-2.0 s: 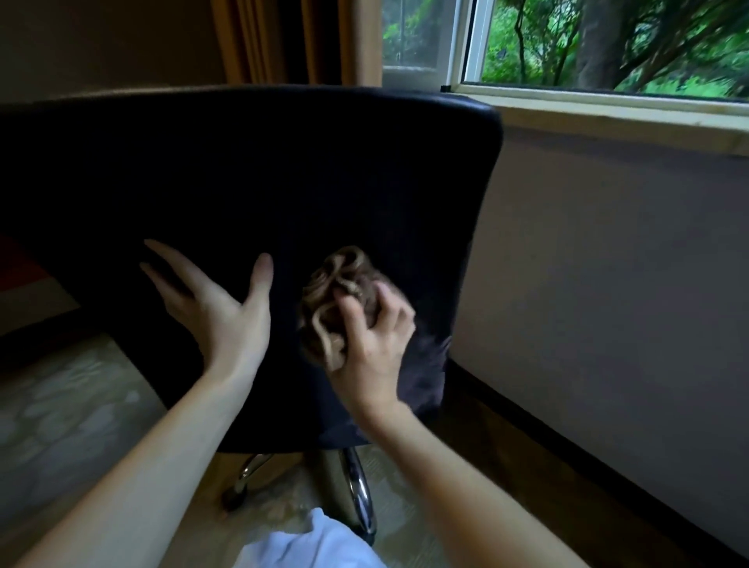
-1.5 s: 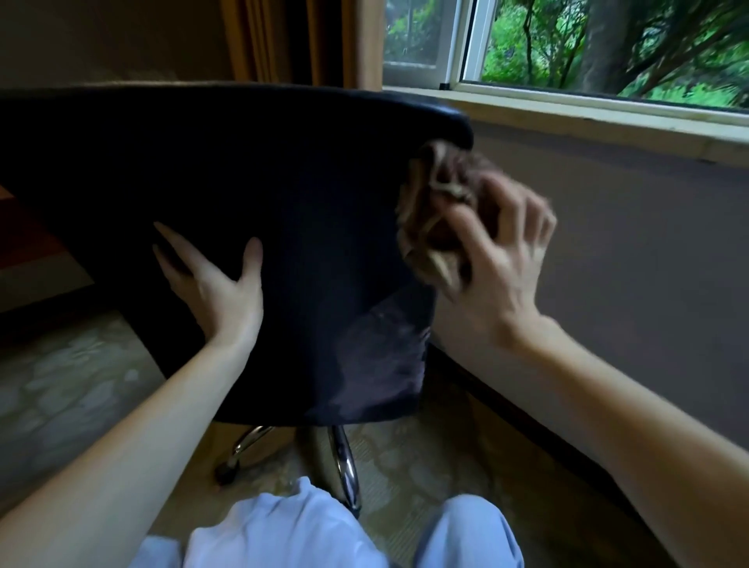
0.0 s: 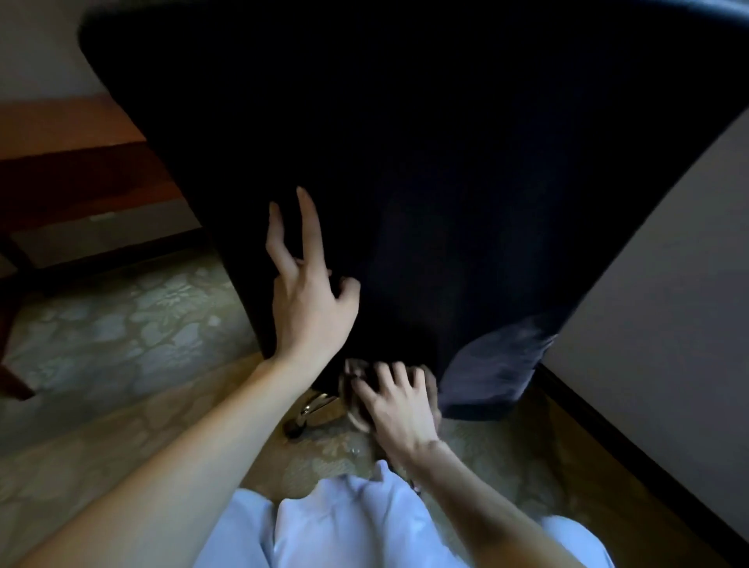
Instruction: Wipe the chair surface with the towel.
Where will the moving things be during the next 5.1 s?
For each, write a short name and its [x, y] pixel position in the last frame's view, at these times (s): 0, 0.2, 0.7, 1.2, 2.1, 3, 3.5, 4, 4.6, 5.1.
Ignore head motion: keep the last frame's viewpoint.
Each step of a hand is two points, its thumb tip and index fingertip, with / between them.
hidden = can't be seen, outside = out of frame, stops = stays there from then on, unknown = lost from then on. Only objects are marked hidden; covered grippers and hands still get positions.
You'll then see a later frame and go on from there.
brown towel: [384, 395] [417, 314] [466, 289] [440, 387] [429, 368] [474, 344] [470, 398] [489, 406] [612, 198] [558, 276]
black swivel office chair: [398, 223] [393, 228] [408, 232] [399, 245] [412, 234] [418, 231] [438, 243] [451, 223] [420, 233] [452, 219]
left hand: [349, 279]/[309, 194] [349, 277]/[303, 192] [333, 286]/[305, 222] [363, 326]/[348, 264] [345, 328]/[322, 257] [395, 304]/[375, 244] [415, 305]/[392, 253] [428, 317]/[403, 257] [437, 308]/[418, 221] [461, 251]/[407, 181]
right hand: [367, 403]/[362, 381] [408, 325]/[403, 290] [449, 299]/[440, 284] [424, 409]/[419, 390] [421, 383]/[417, 346] [464, 356]/[458, 334] [461, 418]/[457, 394] [473, 410]/[472, 391] [594, 223]/[609, 165] [543, 287]/[553, 259]

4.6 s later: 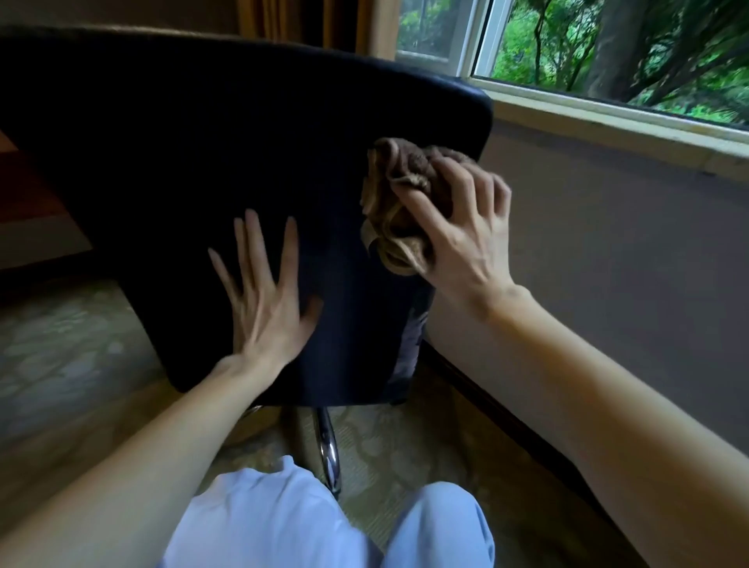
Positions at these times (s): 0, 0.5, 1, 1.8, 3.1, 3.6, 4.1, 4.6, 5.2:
brown towel: [412, 201] [404, 266] [388, 357] [394, 414] [377, 187] [262, 216] [214, 301] [169, 202] [6, 134]
black swivel office chair: [275, 228] [302, 218] [324, 217] [343, 216] [248, 250] [233, 241] [241, 240] [264, 245] [276, 258]
left hand: [313, 297]/[285, 223] [329, 249]/[276, 190] [329, 246]/[266, 196] [340, 247]/[279, 195] [219, 256]/[224, 206] [30, 220]/[25, 203] [36, 207]/[62, 189] [43, 209]/[79, 186] [33, 236]/[73, 223]
right hand: [402, 219]/[408, 179] [394, 276]/[399, 253] [384, 365]/[387, 352] [388, 429]/[379, 399] [338, 213]/[346, 179] [243, 220]/[255, 192] [188, 332]/[182, 305] [145, 236]/[127, 204] [5, 182]/outside

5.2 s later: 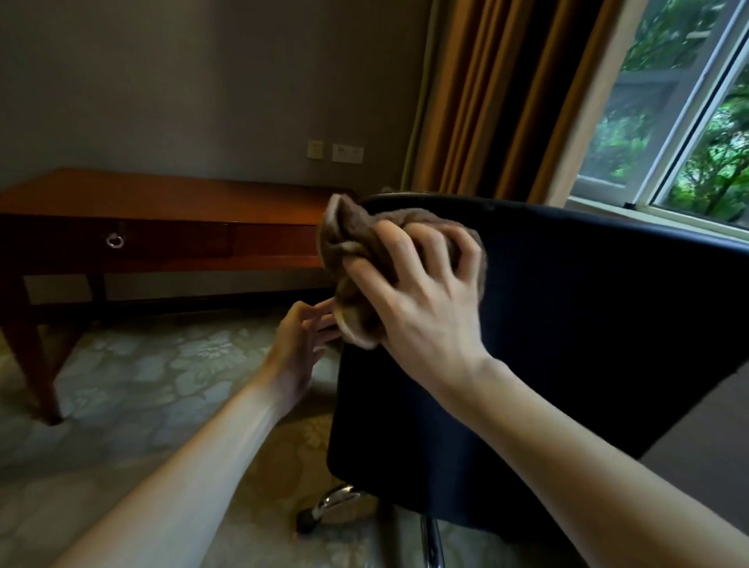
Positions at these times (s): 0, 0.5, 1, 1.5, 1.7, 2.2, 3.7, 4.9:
brown towel: [386, 260] [401, 405] [552, 266] outside [620, 212] outside [377, 313] [398, 381]
black swivel office chair: [503, 375] [505, 372] [520, 393] [519, 386] [523, 391] [496, 388] [433, 352] [421, 355]
left hand: [322, 316]/[352, 311] [313, 331]/[333, 342] [477, 197]/[452, 162] [578, 221]/[511, 170] [520, 227]/[492, 170] [448, 199]/[398, 164] [367, 203]/[376, 188] [356, 195]/[373, 182]
right hand: [373, 293]/[365, 256] [370, 437]/[364, 414] [551, 272]/[533, 254] outside [612, 232]/[607, 191] outside [357, 332]/[373, 287] [386, 402]/[381, 370]

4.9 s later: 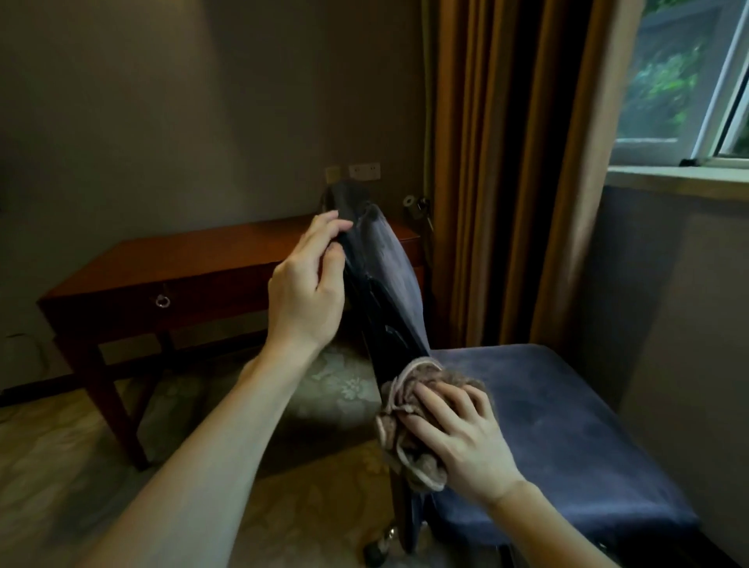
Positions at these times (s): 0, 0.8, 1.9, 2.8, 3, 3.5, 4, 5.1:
brown towel: [424, 419] [415, 415] [415, 441] [414, 507] [410, 494] [422, 541] [430, 470] [369, 241]
black swivel office chair: [439, 392] [434, 379] [433, 395] [430, 395] [432, 397] [437, 399] [443, 399] [435, 324]
left hand: [332, 238]/[350, 220] [384, 307]/[372, 298] [376, 308]/[363, 295] [361, 303]/[356, 296] [363, 305]/[358, 298] [366, 308]/[359, 300] [377, 316]/[361, 301] [366, 188]/[352, 184]
right hand: [414, 444]/[402, 410] [401, 432]/[400, 401] [404, 457]/[412, 417] [405, 535]/[398, 495] [403, 525]/[402, 473] [411, 567]/[400, 515] [431, 489]/[437, 434] [366, 233]/[366, 208]

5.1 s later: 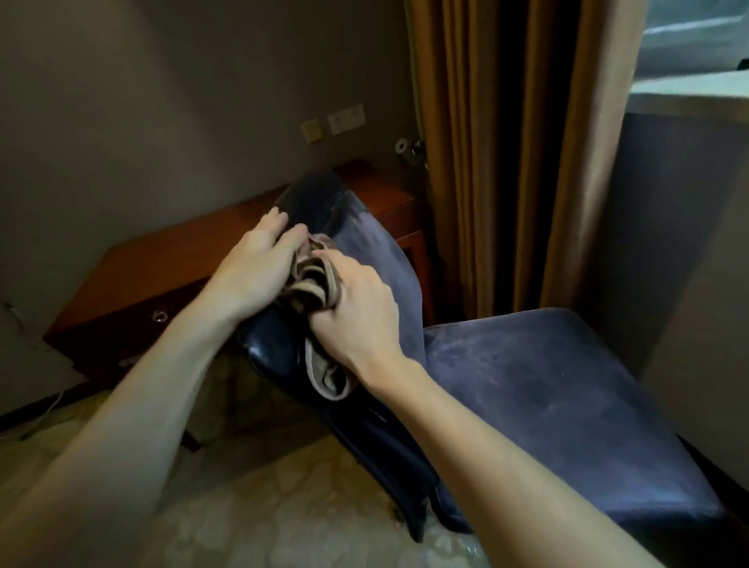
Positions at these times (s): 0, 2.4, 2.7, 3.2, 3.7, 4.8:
brown towel: [316, 299] [333, 208] [359, 175] [388, 168] [366, 219] [351, 269]
black swivel office chair: [410, 375] [373, 317] [366, 305] [357, 297] [372, 318] [389, 356]
left hand: [304, 227]/[293, 212] [307, 193]/[298, 182] [310, 193]/[307, 178] [309, 192]/[312, 177] [309, 194]/[303, 182] [303, 240]/[298, 223]
right hand: [309, 293]/[307, 254] [331, 220]/[332, 194] [357, 188]/[362, 164] [379, 166]/[387, 163] [362, 224]/[363, 227] [343, 292]/[350, 267]

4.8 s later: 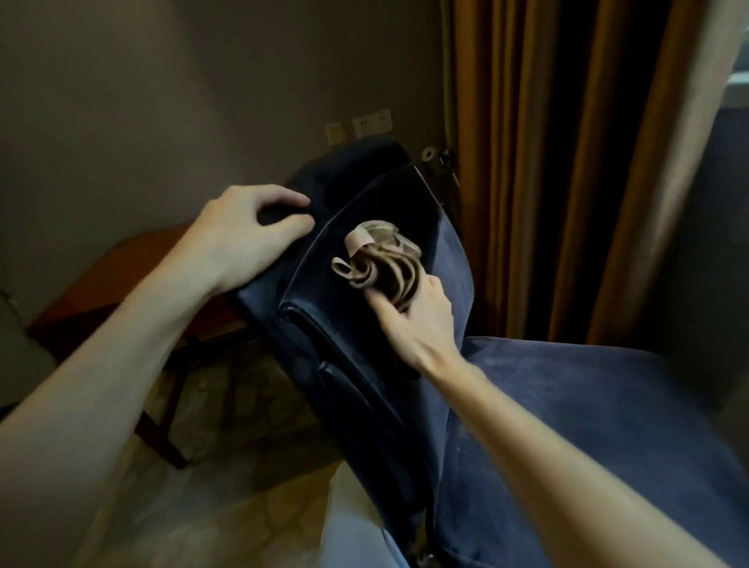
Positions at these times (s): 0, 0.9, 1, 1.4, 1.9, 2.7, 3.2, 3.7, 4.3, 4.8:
brown towel: [382, 263] [423, 252] [429, 243] [449, 220] [464, 186] [461, 266] [430, 358] [431, 403] [465, 321] [492, 274]
black swivel office chair: [421, 381] [409, 349] [406, 346] [402, 331] [393, 318] [403, 339] [412, 346] stops
left hand: [325, 214]/[319, 197] [333, 220]/[313, 172] [356, 227]/[329, 161] [416, 179]/[389, 134] [422, 182]/[398, 128] [415, 186]/[391, 133] [406, 257]/[390, 203] [419, 334]/[401, 310] [448, 327]/[432, 301] [440, 334]/[431, 309]
right hand: [371, 290]/[378, 263] [415, 257]/[430, 234] [422, 246]/[436, 225] [439, 225]/[456, 206] [456, 181]/[460, 175] [451, 253]/[452, 267] [415, 365]/[431, 335] [411, 419]/[442, 374] [458, 328]/[468, 303] [481, 274]/[481, 275]

